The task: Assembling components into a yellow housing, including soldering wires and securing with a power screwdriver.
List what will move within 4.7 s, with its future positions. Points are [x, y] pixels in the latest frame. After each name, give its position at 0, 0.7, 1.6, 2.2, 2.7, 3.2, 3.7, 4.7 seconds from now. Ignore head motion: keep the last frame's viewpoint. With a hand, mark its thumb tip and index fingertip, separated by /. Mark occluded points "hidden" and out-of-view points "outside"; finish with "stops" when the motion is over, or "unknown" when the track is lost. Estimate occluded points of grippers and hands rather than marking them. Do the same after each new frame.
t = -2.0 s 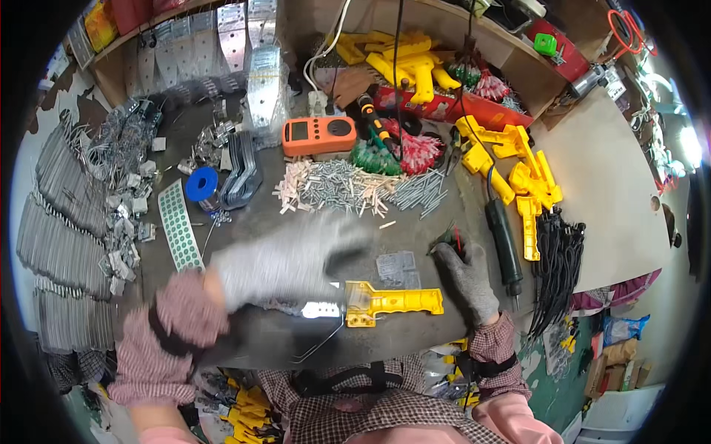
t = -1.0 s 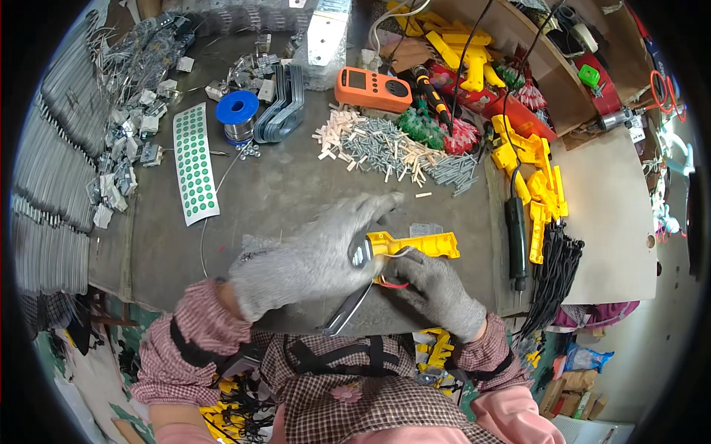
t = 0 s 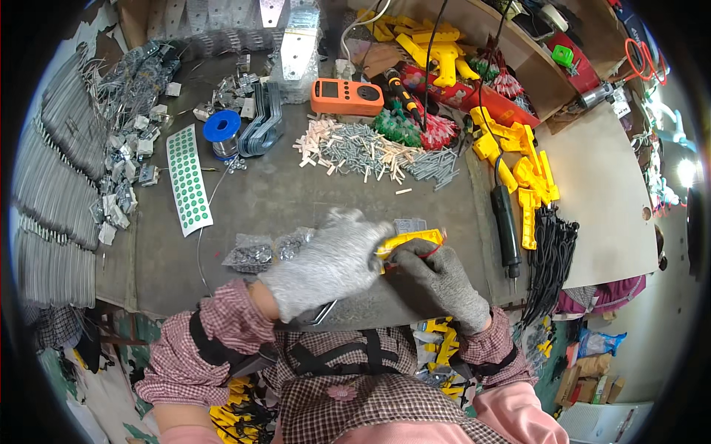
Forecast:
yellow housing with metal heating plate: [396, 243] [373, 253] [410, 243] [429, 237] [392, 246] [359, 237] [359, 237] [361, 230]
red and green wired indicator lights: [431, 251] [397, 259] [370, 250] [371, 260] [392, 300] [368, 246] [382, 241] [358, 244]
left hand: [375, 267]/[385, 232] [361, 298]/[365, 223] [360, 274]/[355, 231] [362, 272]/[365, 222] [358, 264]/[379, 233] [349, 249]/[338, 201] [347, 243]/[340, 197] [342, 241]/[338, 195]
right hand: [401, 260]/[392, 260] [382, 281]/[383, 272] [382, 268]/[381, 258] [378, 277]/[369, 267] [378, 299]/[362, 277] [359, 260]/[362, 251] [367, 253]/[366, 247] [348, 264]/[354, 241]

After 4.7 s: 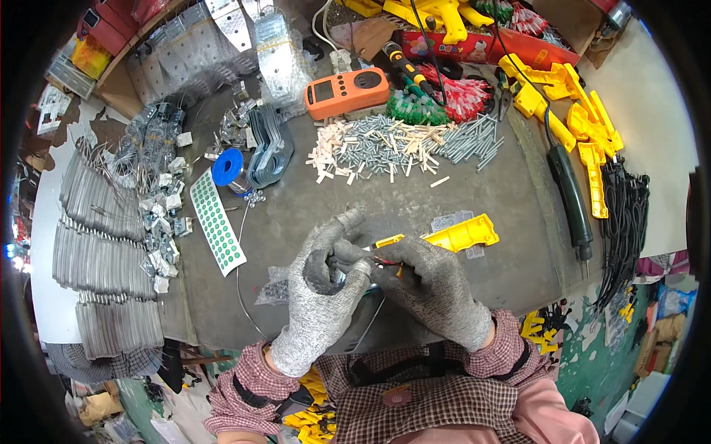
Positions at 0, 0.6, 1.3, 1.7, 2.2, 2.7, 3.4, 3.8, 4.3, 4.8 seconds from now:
red and green wired indicator lights: [386, 262] [408, 253] [411, 265] [404, 264] [408, 266] [407, 270] [405, 274] [393, 264] [390, 264] [400, 273]
small white insulating sleeve: hidden hidden hidden hidden hidden hidden hidden [339, 249] [351, 255] [366, 271]
left hand: [366, 262]/[351, 213] [351, 269]/[371, 251] [378, 289]/[367, 266] [375, 275]/[361, 266] [367, 260]/[362, 294] [374, 260]/[357, 281] [318, 186]/[308, 177] [333, 232]/[332, 225] [359, 262]/[360, 253] [365, 283]/[365, 263]
right hand: [378, 284]/[383, 257] [389, 269]/[402, 262] [388, 278]/[393, 265] [387, 278]/[388, 265] [388, 281]/[390, 266] [389, 283]/[392, 266] [386, 276]/[391, 261] [385, 274]/[388, 257] [383, 279]/[386, 263] [387, 283]/[395, 263]

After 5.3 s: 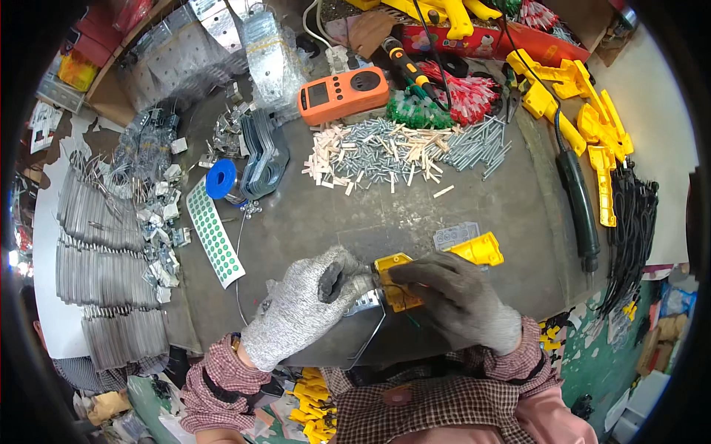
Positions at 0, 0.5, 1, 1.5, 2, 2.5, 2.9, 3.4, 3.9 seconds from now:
yellow housing with metal heating plate: [398, 277] [429, 273] [408, 283] stops
black power cord with plug: hidden hidden hidden [623, 247] [538, 177] [537, 166] [528, 163] stops
small white insulating sleeve: hidden hidden hidden hidden hidden [348, 260] [359, 239] [373, 212] [369, 221]
left hand: [364, 286]/[360, 273] [449, 209]/[439, 194] [381, 207]/[381, 194] [317, 279]/[323, 276] [308, 281]/[315, 270] [358, 269]/[365, 212] [401, 248]/[410, 202] [374, 220]/[379, 208] [377, 230]/[381, 212]
right hand: [404, 309]/[399, 283] [474, 282]/[473, 254] [621, 210]/[625, 202] [631, 169]/[628, 162] [516, 308]/[502, 289] [471, 241]/[464, 229] [434, 191]/[425, 183] [406, 233]/[410, 215] [403, 247]/[408, 227]

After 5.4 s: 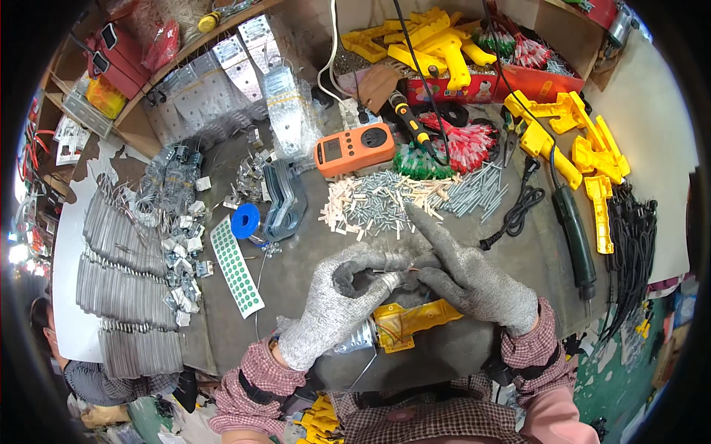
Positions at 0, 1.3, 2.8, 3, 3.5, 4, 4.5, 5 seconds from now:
yellow housing with metal heating plate: [407, 322] [407, 322] [408, 325] [397, 335] [382, 348] stops
red and green wired indicator lights: hidden hidden [420, 322] [417, 319] [413, 327] [410, 327] [406, 326] [402, 326]
black power cord with plug: [518, 213] [515, 217] [519, 230] [516, 233] [512, 235] [511, 239] stops
left hand: [397, 280]/[403, 263] [353, 313]/[356, 299] [405, 315]/[400, 310] [396, 315]/[394, 305] [395, 315]/[401, 299] [393, 319]/[385, 286] [395, 323]/[393, 306] [395, 331]/[394, 304]
right hand: [422, 271]/[410, 207] [424, 285]/[416, 270] [420, 312]/[418, 298] [414, 309]/[414, 296] [416, 289]/[409, 285] [408, 314]/[408, 304] [409, 320]/[409, 306] [408, 320]/[410, 313]

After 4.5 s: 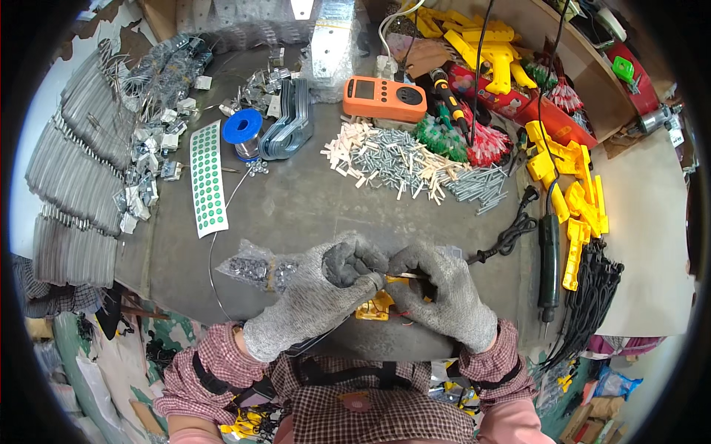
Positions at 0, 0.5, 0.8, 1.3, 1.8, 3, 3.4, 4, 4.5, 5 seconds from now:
yellow housing with metal heating plate: [379, 302] [379, 302] [379, 302] [379, 302] [379, 302] [409, 288] [410, 288] [387, 265] stops
black power cord with plug: [513, 233] [510, 233] [508, 234] [513, 231] [516, 229] [522, 232] [528, 237] stops
left hand: [381, 283]/[381, 265] [380, 292]/[387, 262] [378, 291]/[398, 234] [383, 283]/[406, 223] [370, 292]/[392, 227] [389, 289]/[389, 278] [384, 280]/[376, 269] [382, 281]/[376, 266] [357, 295]/[374, 271] [377, 304]/[362, 291]
right hand: [394, 285]/[398, 270] [394, 284]/[398, 277] [394, 289]/[394, 277] [399, 292]/[403, 274] [396, 294]/[396, 274] [427, 328]/[424, 296] [435, 321]/[419, 296] [399, 282]/[390, 269] [384, 294]/[383, 279] [385, 298]/[386, 282]

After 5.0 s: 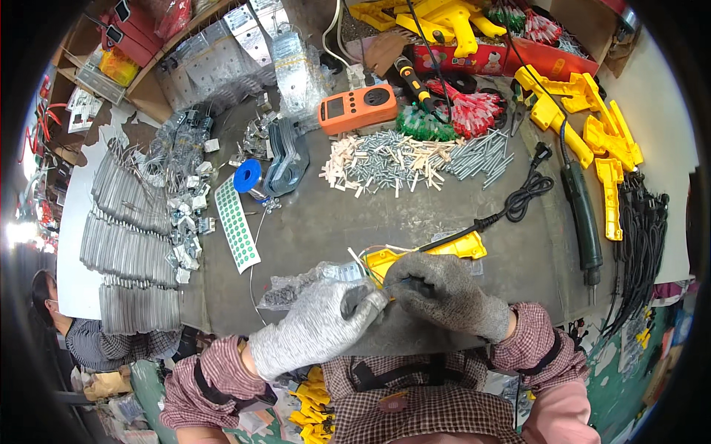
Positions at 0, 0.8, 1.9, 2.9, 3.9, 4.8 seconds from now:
left hand: [383, 301]/[369, 292] [382, 298]/[373, 293] [333, 245]/[332, 237] [388, 295]/[391, 279] [356, 280]/[358, 260] [346, 269]/[341, 263]
right hand: [394, 294]/[393, 279] [396, 290]/[394, 279] [392, 284]/[395, 271] [406, 290]/[397, 262] [393, 294]/[379, 236] [382, 289]/[375, 270]

